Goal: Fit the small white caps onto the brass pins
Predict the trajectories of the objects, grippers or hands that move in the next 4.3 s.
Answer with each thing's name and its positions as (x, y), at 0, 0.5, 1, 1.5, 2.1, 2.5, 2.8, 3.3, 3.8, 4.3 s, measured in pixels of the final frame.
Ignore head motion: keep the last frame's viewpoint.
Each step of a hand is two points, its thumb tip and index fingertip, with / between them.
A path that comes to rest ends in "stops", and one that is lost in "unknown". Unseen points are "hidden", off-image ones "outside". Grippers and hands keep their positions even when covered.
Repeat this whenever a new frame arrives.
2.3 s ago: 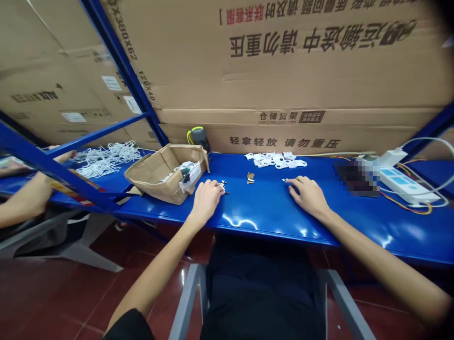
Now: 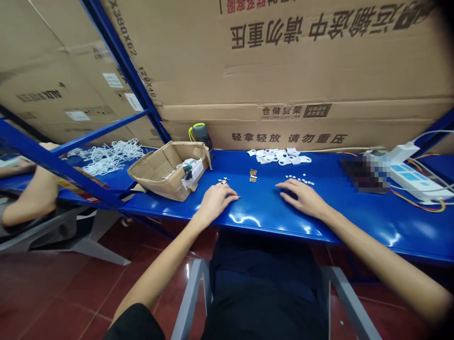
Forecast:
brass pin with white tip: (238, 196) (275, 198) (257, 186) (256, 186) (256, 186) hidden hidden hidden hidden hidden
brass pin with white tip: hidden hidden hidden hidden (270, 202) (272, 199) (272, 199) (253, 183) stops
brass pin with white tip: hidden hidden hidden hidden (235, 183) (235, 183) (235, 183) (236, 184) (236, 185) (248, 192)
left hand: (238, 196)/(238, 197) (276, 199)/(277, 200) (256, 185)/(255, 185) (224, 183)/(224, 184) (273, 203)/(270, 204) (273, 200)/(273, 201) (273, 200)/(273, 201) (251, 184)/(251, 182) (236, 185)/(233, 187) (249, 196)/(245, 195)
right hand: (282, 194)/(274, 188) (280, 201)/(275, 201) (298, 182)/(292, 180) (295, 184)/(288, 178) (275, 208)/(269, 204) (276, 201)/(272, 200) (276, 201)/(272, 201) (296, 180)/(291, 178) (291, 185)/(285, 180) (280, 196)/(272, 193)

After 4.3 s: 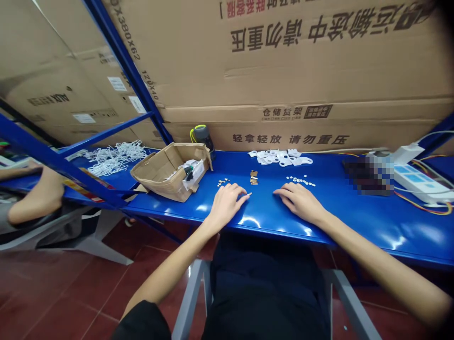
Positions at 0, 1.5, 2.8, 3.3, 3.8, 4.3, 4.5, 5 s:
brass pin with white tip: (250, 194) (256, 189) (256, 187) (256, 187) (256, 187) (256, 187) (256, 187) hidden
brass pin with white tip: hidden hidden (237, 182) (247, 190) (270, 205) (269, 202) (270, 203) (255, 188)
left hand: (251, 197)/(247, 196) (256, 190)/(254, 189) (235, 181)/(235, 182) (247, 189)/(248, 189) (270, 204)/(269, 205) (270, 202)/(270, 205) (269, 201)/(268, 204) (254, 187)/(251, 186)
right hand: (281, 197)/(273, 194) (297, 185)/(293, 182) (291, 188)/(284, 185) (285, 191)/(279, 190) (273, 204)/(272, 206) (273, 205)/(271, 205) (273, 205)/(272, 204) (300, 184)/(297, 180)

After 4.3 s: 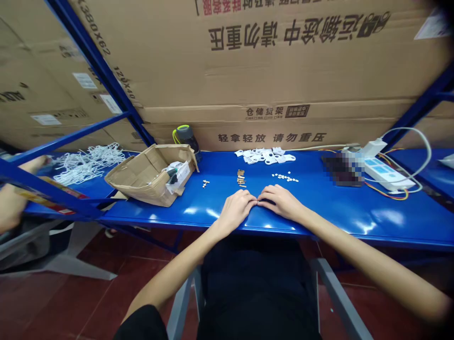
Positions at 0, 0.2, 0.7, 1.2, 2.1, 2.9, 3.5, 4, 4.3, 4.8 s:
brass pin with white tip: (257, 200) (257, 202) (243, 187) (243, 187) hidden hidden hidden hidden hidden hidden
brass pin with white tip: hidden hidden hidden (207, 182) (253, 199) (251, 195) (236, 188) stops
brass pin with white tip: hidden hidden hidden hidden (206, 181) (206, 181) (206, 180) (258, 203) stops
small white cap: hidden hidden hidden (274, 175) (261, 199) (253, 194) hidden hidden hidden hidden
left hand: (257, 201)/(257, 203) (256, 200)/(255, 202) (241, 186)/(238, 185) (206, 185)/(206, 185) (255, 202)/(256, 193) (249, 196)/(248, 198) (205, 181)/(207, 181) (259, 206)/(258, 205) (258, 205)/(258, 206) (257, 203)/(255, 204)
right hand: (260, 203)/(258, 203) (260, 203)/(259, 202) (284, 181)/(281, 177) (280, 183)/(276, 178) (264, 202)/(262, 201) (272, 190)/(268, 190) (281, 184)/(274, 179) (261, 209)/(256, 206) (262, 205)/(257, 206) (263, 203)/(260, 203)

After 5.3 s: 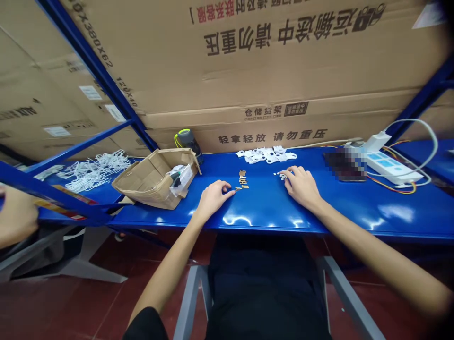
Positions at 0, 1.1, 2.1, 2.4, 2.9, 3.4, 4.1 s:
brass pin with white tip: (238, 189) hidden (221, 183) stops
left hand: (234, 191)/(231, 189) (218, 179)/(217, 181) (223, 195)/(219, 207) (225, 198)/(219, 210) (226, 199)/(218, 214) (224, 198)/(219, 207) (225, 198)/(223, 194)
right hand: (285, 178)/(280, 172) (223, 181)/(230, 170) (251, 204)/(247, 190) (261, 218)/(257, 201) (265, 219)/(260, 212) (266, 217)/(263, 212) (264, 214)/(263, 209)

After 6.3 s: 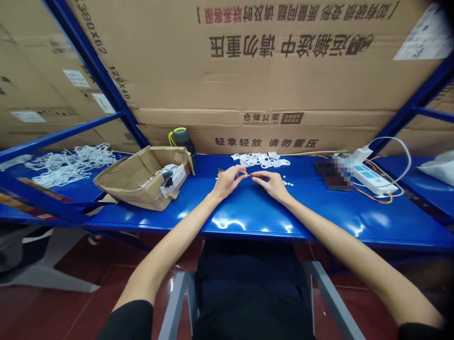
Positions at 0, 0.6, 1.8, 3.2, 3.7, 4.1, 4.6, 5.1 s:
left hand: (247, 176)/(246, 171) (250, 180)/(251, 179) stops

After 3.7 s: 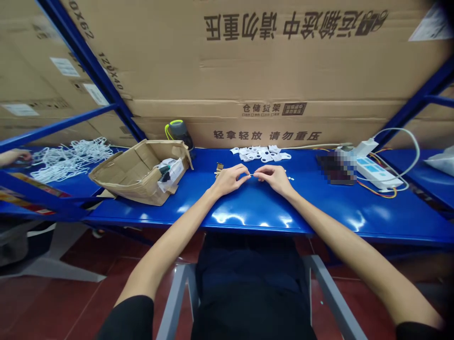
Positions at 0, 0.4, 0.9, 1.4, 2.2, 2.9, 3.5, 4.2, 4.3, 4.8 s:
right hand: (253, 175)/(254, 176) (253, 175)/(254, 177) (254, 176)/(251, 173) (254, 176)/(251, 176) (254, 176)/(251, 174) (253, 178)/(251, 179) (252, 182)/(252, 184) (256, 177)/(253, 169) stops

